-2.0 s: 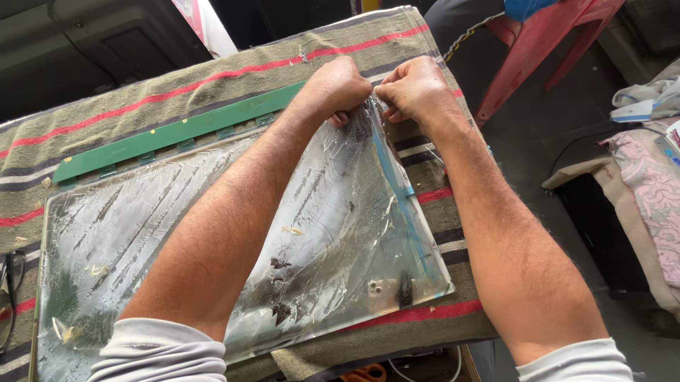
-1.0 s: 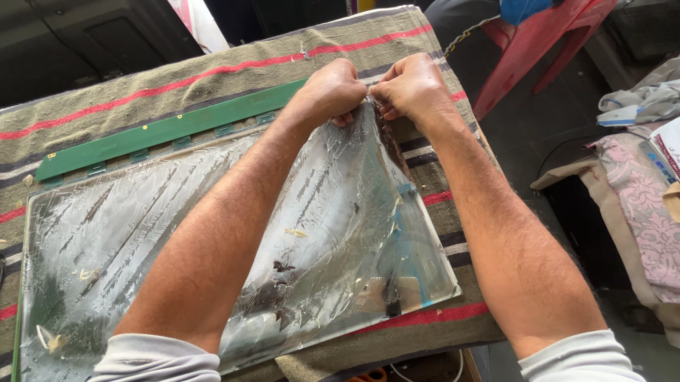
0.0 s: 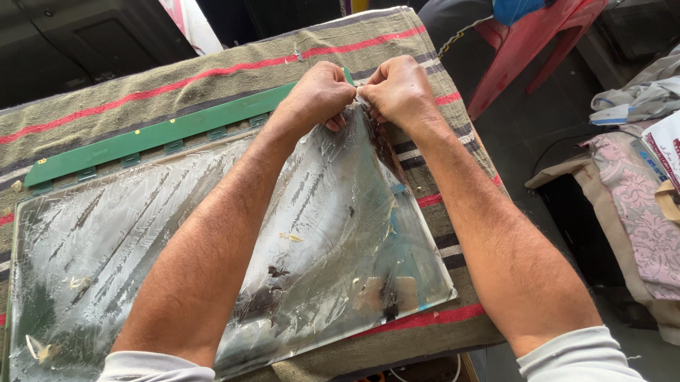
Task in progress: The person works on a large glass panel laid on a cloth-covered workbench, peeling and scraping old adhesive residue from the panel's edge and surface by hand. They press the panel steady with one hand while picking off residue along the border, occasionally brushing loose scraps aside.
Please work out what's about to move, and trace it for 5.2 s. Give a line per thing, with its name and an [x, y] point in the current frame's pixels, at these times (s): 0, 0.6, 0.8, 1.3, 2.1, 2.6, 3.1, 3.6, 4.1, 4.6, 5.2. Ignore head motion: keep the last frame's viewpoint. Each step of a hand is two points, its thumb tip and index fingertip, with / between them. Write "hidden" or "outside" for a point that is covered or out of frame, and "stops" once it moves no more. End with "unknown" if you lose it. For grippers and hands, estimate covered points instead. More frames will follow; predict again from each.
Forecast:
small metal scraper blade: [360, 99] [352, 99] [351, 101] [345, 102] [353, 95] [356, 94] [359, 94] [362, 93] [365, 94] [359, 96] [364, 100]
pale adhesive residue scrap: [357, 97] [346, 99] [344, 101] [337, 104] [315, 114] hidden hidden hidden hidden hidden hidden
left hand: [355, 91]/[351, 99] [341, 96]/[338, 102] [339, 98]/[337, 106] [334, 100]/[330, 108] [310, 114]/[310, 120] [51, 257]/[63, 258] outside [137, 177]/[142, 177] [360, 142]/[342, 110] stops
right hand: [360, 87]/[366, 92] [353, 88]/[361, 92] [351, 90]/[359, 93] [346, 91]/[355, 93] [350, 81]/[359, 85] [328, 99]/[341, 100] [341, 97]/[353, 96] [360, 84]/[366, 86] [361, 84]/[368, 85] [358, 87]/[366, 84] [361, 91]/[368, 87]

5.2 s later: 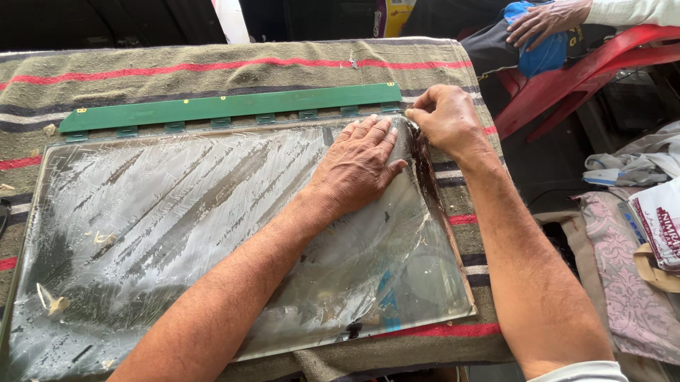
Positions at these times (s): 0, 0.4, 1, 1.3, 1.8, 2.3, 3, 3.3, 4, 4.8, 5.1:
small metal scraper blade: [409, 120] [411, 121] [417, 117] [416, 116] [417, 119] [422, 124] [421, 119] [421, 121] [426, 114] stops
left hand: [404, 164]/[391, 127] [408, 166]/[395, 129] [414, 166]/[400, 129] [415, 166]/[402, 129] [418, 167]/[403, 128] [420, 168]/[405, 129] [423, 167]/[404, 124] [424, 166]/[405, 123] [429, 166]/[410, 123] [433, 166]/[414, 123] [434, 166]/[416, 123]
right hand: [409, 111]/[416, 109] [412, 115]/[420, 111] [418, 111]/[423, 109] [417, 107]/[423, 108] [419, 112]/[424, 112] [425, 117]/[430, 118] [423, 112]/[429, 114] [423, 116]/[429, 118] [428, 108]/[434, 111] stops

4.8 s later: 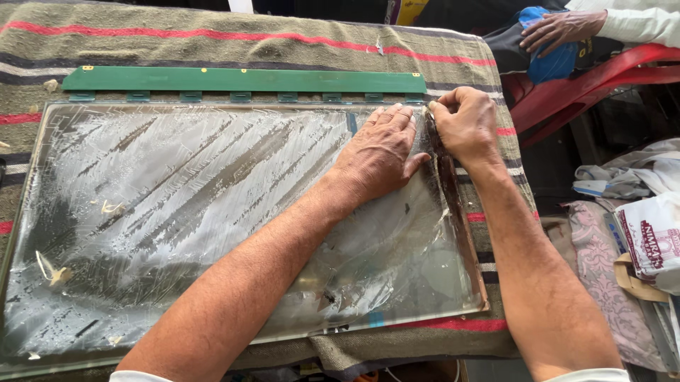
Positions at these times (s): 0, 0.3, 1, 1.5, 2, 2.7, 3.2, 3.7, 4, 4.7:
pale adhesive residue scrap: hidden hidden hidden [434, 114] [430, 108] [424, 106] [422, 106] [419, 106] [418, 104] [405, 105]
left hand: [426, 159]/[411, 114] [427, 159]/[412, 114] [421, 150]/[410, 118] [437, 106]/[410, 96] [421, 108]/[407, 94] [418, 104]/[407, 108] [418, 104]/[406, 103] [419, 101]/[408, 100] [417, 99]/[408, 105] [399, 102]/[389, 118]

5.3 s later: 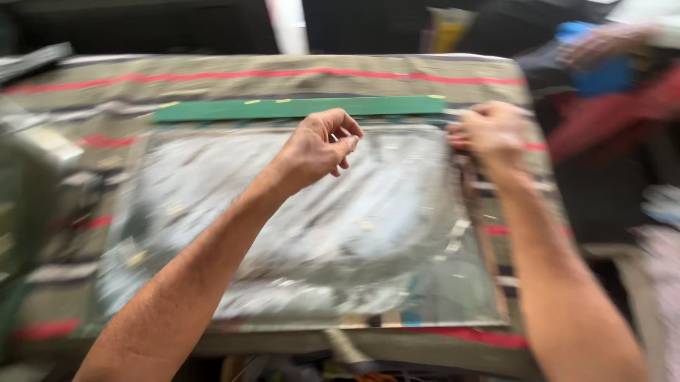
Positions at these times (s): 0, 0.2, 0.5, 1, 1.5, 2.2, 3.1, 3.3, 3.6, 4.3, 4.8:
pale adhesive residue scrap: [356, 140] [224, 157] outside outside outside hidden hidden hidden hidden hidden hidden
left hand: [355, 140]/[356, 142] [222, 154]/[227, 159] outside outside outside [29, 137]/[31, 141] [435, 128]/[446, 125] [433, 130]/[437, 133] [429, 130]/[438, 131] [422, 125]/[430, 125] [408, 146]/[404, 147]
right hand: [467, 115]/[458, 123] [462, 121]/[453, 129] [435, 136]/[428, 141] [431, 137]/[426, 142] [430, 140]/[428, 143] [458, 114]/[458, 115] [454, 120]/[457, 127] [455, 121]/[457, 128] [457, 120]/[459, 127] [453, 120]/[454, 128] [447, 119]/[452, 122]

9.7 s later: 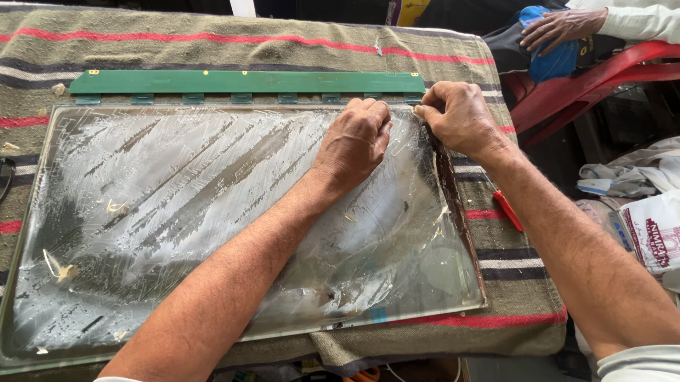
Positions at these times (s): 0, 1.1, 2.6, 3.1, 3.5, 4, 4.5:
small metal scraper blade: [415, 111] [425, 136] [439, 184] [443, 208] [442, 229] [441, 142] [430, 116]
left hand: [390, 127]/[385, 122] [385, 130]/[384, 124] [388, 123]/[385, 121] [387, 121]/[385, 118] [395, 120]/[381, 122] [381, 115]/[386, 112] [402, 105]/[416, 89]
right hand: [419, 108]/[424, 109] [428, 134]/[433, 137] [441, 182]/[447, 183] [445, 208]/[450, 208] [449, 227]/[452, 226] [443, 140]/[445, 139] [432, 117]/[435, 120]

